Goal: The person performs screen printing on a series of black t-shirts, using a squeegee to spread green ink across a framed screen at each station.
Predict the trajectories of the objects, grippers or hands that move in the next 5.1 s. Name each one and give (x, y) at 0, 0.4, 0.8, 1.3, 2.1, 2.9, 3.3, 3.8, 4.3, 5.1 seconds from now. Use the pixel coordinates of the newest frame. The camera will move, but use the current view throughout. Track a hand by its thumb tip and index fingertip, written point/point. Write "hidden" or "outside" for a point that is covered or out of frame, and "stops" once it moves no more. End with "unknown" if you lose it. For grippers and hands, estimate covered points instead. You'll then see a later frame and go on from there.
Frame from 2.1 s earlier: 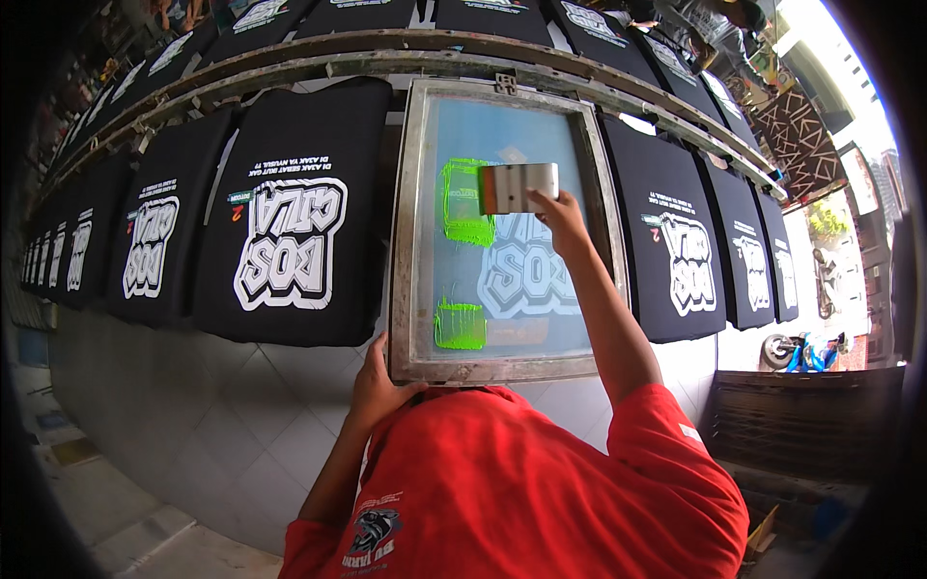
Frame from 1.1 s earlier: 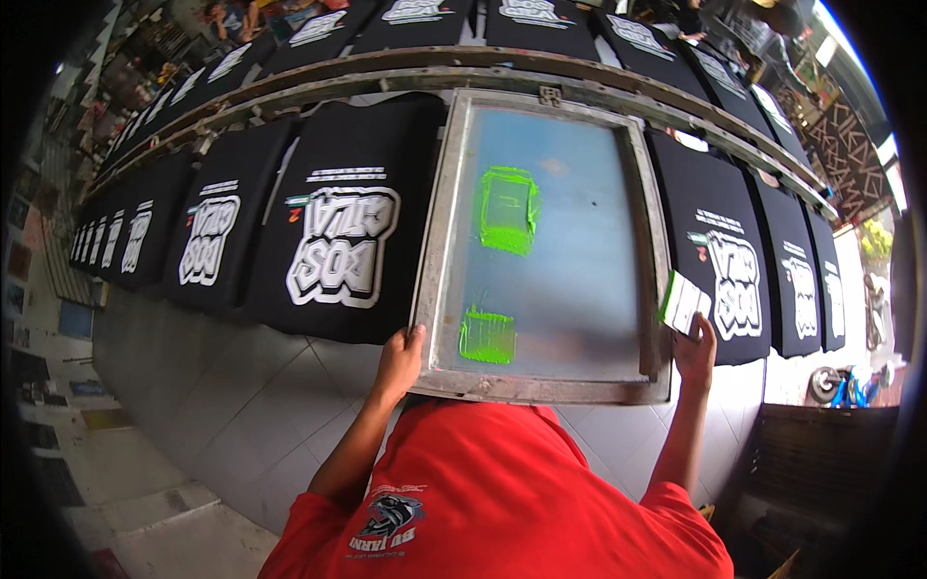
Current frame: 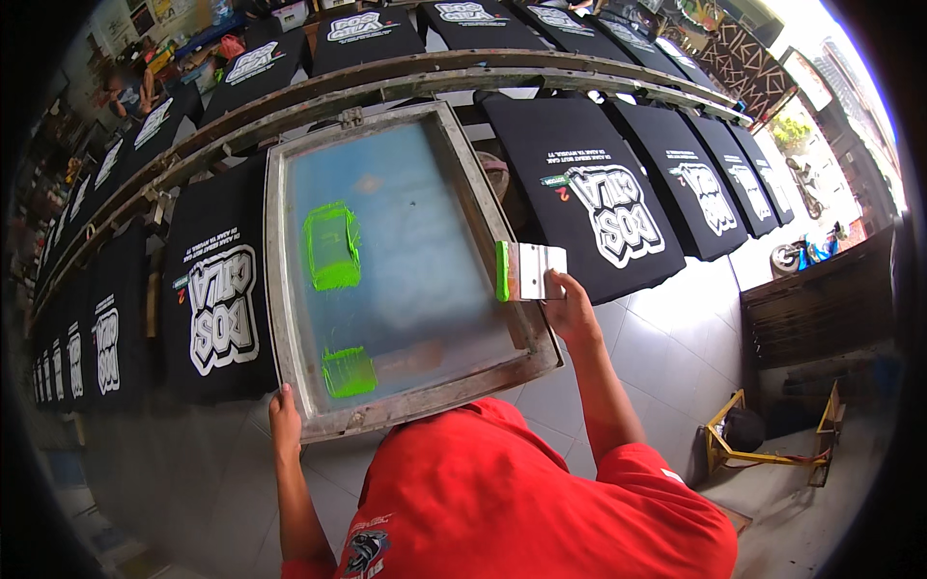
wooden-framed printing screen: (398, 263) (399, 252) (409, 243) (408, 246) (407, 243) (391, 237) stops
metal-handled squeegee: (532, 272) (546, 260) (553, 251) (553, 252) (512, 246) (345, 190) (358, 260) (353, 231) (349, 217) (357, 257)
left hand: (284, 383)/(296, 395) (295, 369)/(307, 379) (306, 355)/(317, 369) (308, 353)/(314, 360) (318, 371)/(306, 364) (332, 371)/(317, 363) stops
right hand: (556, 274)/(544, 269) (568, 264)/(557, 259) (568, 258)/(561, 254) (574, 259)/(561, 252) (536, 251)/(524, 241) (352, 192)/(356, 179) (373, 264)/(372, 256) (369, 238)/(363, 231) (364, 226)/(361, 217) (372, 255)/(371, 248)

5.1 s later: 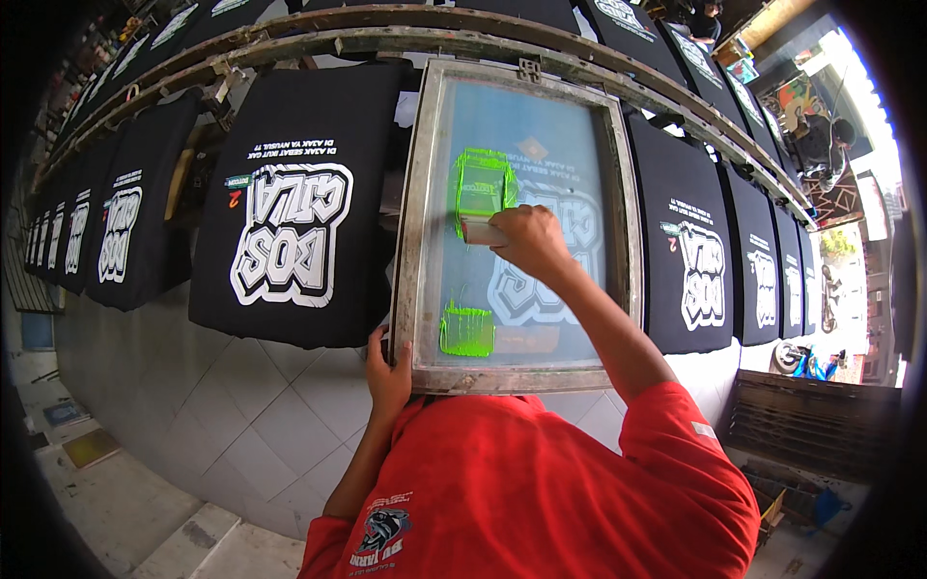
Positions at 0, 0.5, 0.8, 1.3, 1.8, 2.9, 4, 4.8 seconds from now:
wooden-framed printing screen: (519, 221) (518, 222) (523, 223) (523, 230) (530, 233) (271, 236) (266, 219) (280, 214)
metal-handled squeegee: (484, 230) (485, 222) (493, 165) (492, 215) (655, 288) (419, 322) (424, 285) (379, 256)
left hand: (406, 343)/(389, 327) (405, 341)/(389, 326) (407, 341)/(390, 326) (408, 341)/(392, 326) (409, 328)/(405, 328) (169, 318)/(180, 315) (180, 296)/(190, 300) (198, 293)/(204, 300)
right hand: (502, 236)/(503, 227) (498, 237)/(500, 229) (505, 174)/(504, 166) (512, 231)/(516, 222) (674, 303)/(669, 294) (443, 334)/(437, 320) (446, 302)/(441, 293) (391, 271)/(403, 254)

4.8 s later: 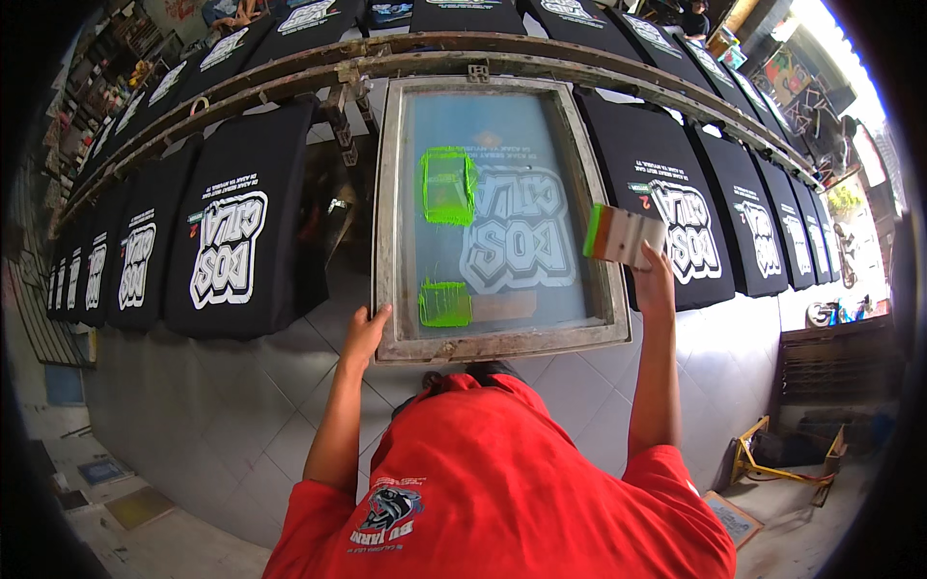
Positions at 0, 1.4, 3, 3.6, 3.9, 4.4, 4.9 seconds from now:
wooden-framed printing screen: (492, 214) (486, 206) (483, 208) (493, 214) (494, 214) (412, 207) (233, 259)
metal-handled squeegee: (624, 237) (445, 163) (451, 196) (600, 235) (642, 273) (612, 280) (347, 317)
left hand: (386, 304)/(386, 314) (396, 306)/(398, 311) (395, 304)/(395, 310) (392, 295)/(393, 305) (380, 289)/(382, 304) (297, 299)/(305, 313) (160, 323)/(170, 324)
right hand: (645, 245)/(639, 235) (457, 171)/(459, 162) (470, 205)/(473, 194) (610, 249)/(601, 244) (658, 278)/(647, 272) (632, 289)/(618, 275) (362, 323)/(360, 309)

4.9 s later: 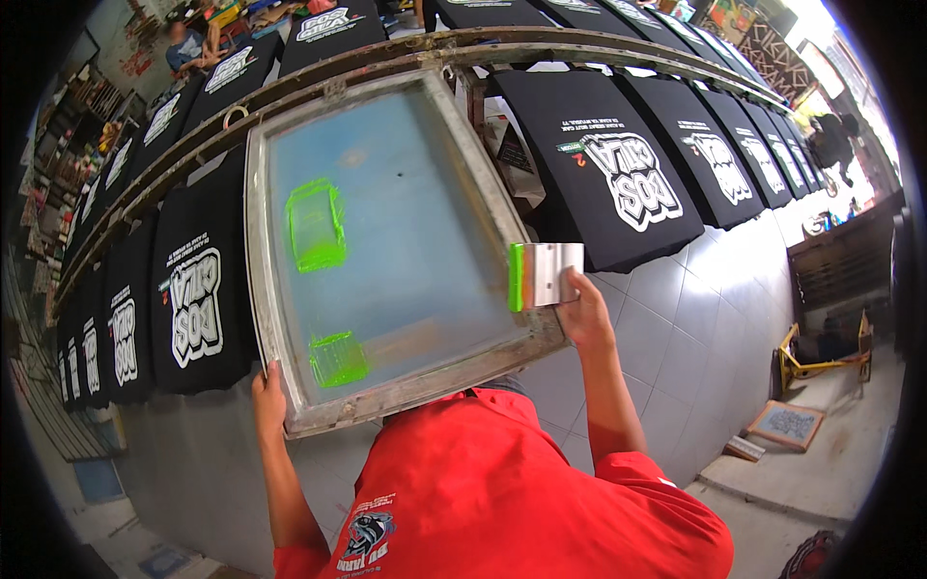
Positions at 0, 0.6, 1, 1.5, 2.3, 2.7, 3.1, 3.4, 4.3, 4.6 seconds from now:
wooden-framed printing screen: (394, 246) (341, 246) (335, 237) (339, 238) (337, 241) (338, 240) (333, 236) (334, 234) (319, 239) (322, 236)
metal-handled squeegee: (546, 275) (504, 254) (506, 258) (506, 262) (540, 277) (354, 209) (279, 185) (285, 204) (287, 207) (295, 215)
left hand: (272, 361)/(279, 361) (257, 345)/(267, 359) (255, 333)/(265, 347) (261, 334)/(267, 351) (276, 373)/(276, 368) (284, 371)/(281, 365) stops
right hand: (572, 272)/(555, 265) (529, 252)/(516, 245) (527, 259)/(515, 250) (527, 263)/(513, 254) (557, 287)/(550, 274) (359, 212)/(374, 196) (285, 192)/(285, 174) (293, 207)/(285, 198) (292, 211)/(299, 196) (305, 223)/(303, 210)

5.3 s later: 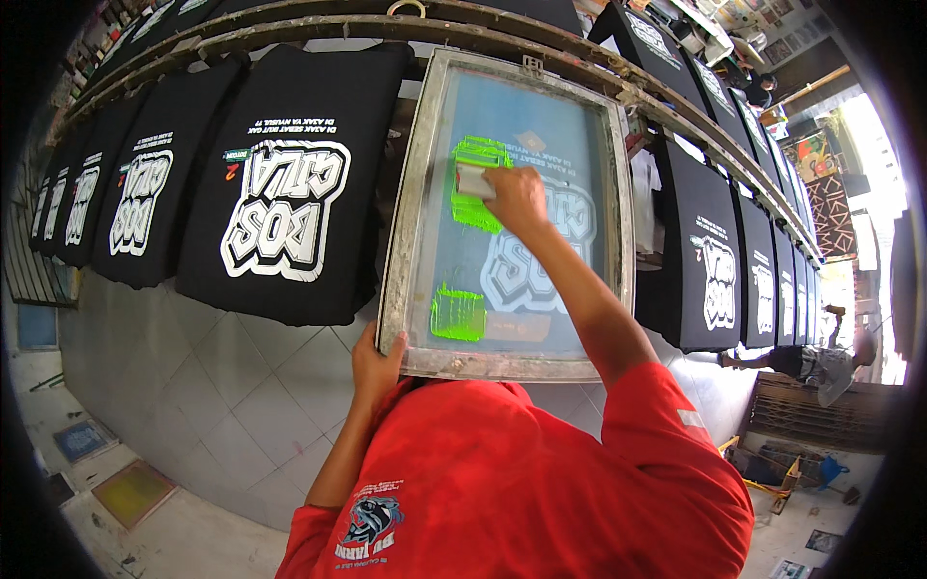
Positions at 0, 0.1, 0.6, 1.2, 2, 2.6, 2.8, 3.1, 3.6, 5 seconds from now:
wooden-framed printing screen: (513, 213) (511, 213) (514, 212) (514, 214) (513, 215) (511, 217) (513, 217) (517, 216) (508, 218) (259, 198)
metal-handled squeegee: (477, 181) (473, 206) (480, 182) (481, 159) (481, 193) (481, 178) (479, 213) (551, 181) (632, 288) (393, 257)
left hand: (401, 335)/(390, 328) (401, 336)/(390, 327) (401, 334)/(389, 326) (400, 334)/(389, 327) (401, 333)/(391, 330) (400, 335)/(388, 329) (400, 333)/(388, 326) (404, 328)/(395, 323) (393, 292)/(384, 298) (169, 264)/(176, 269)
right hand: (490, 199)/(487, 181) (489, 218)/(486, 201) (488, 200)/(491, 187) (494, 174)/(492, 158) (493, 205)/(491, 187) (493, 194)/(491, 178) (495, 222)/(494, 206) (562, 192)/(562, 186) (651, 297)/(642, 288) (405, 270)/(407, 258)

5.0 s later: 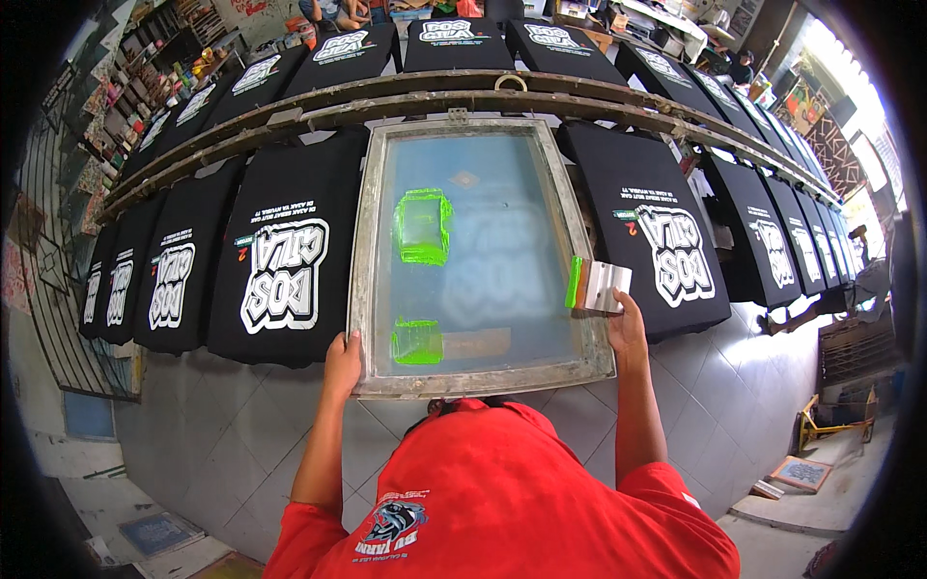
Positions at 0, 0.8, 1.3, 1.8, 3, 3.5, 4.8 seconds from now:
metal-handled squeegee: (600, 285) (604, 284) (618, 264) (443, 184) (430, 250) (433, 234) (434, 236)
left hand: (354, 332)/(354, 339) (369, 325)/(364, 330) (369, 362)/(358, 349) (380, 366)/(362, 348) stops
right hand: (616, 291)/(607, 284) (620, 290)/(610, 283) (633, 272)/(627, 264) (452, 189)/(457, 176) (444, 255)/(439, 241) (449, 241)/(443, 232) (445, 241)/(445, 234)

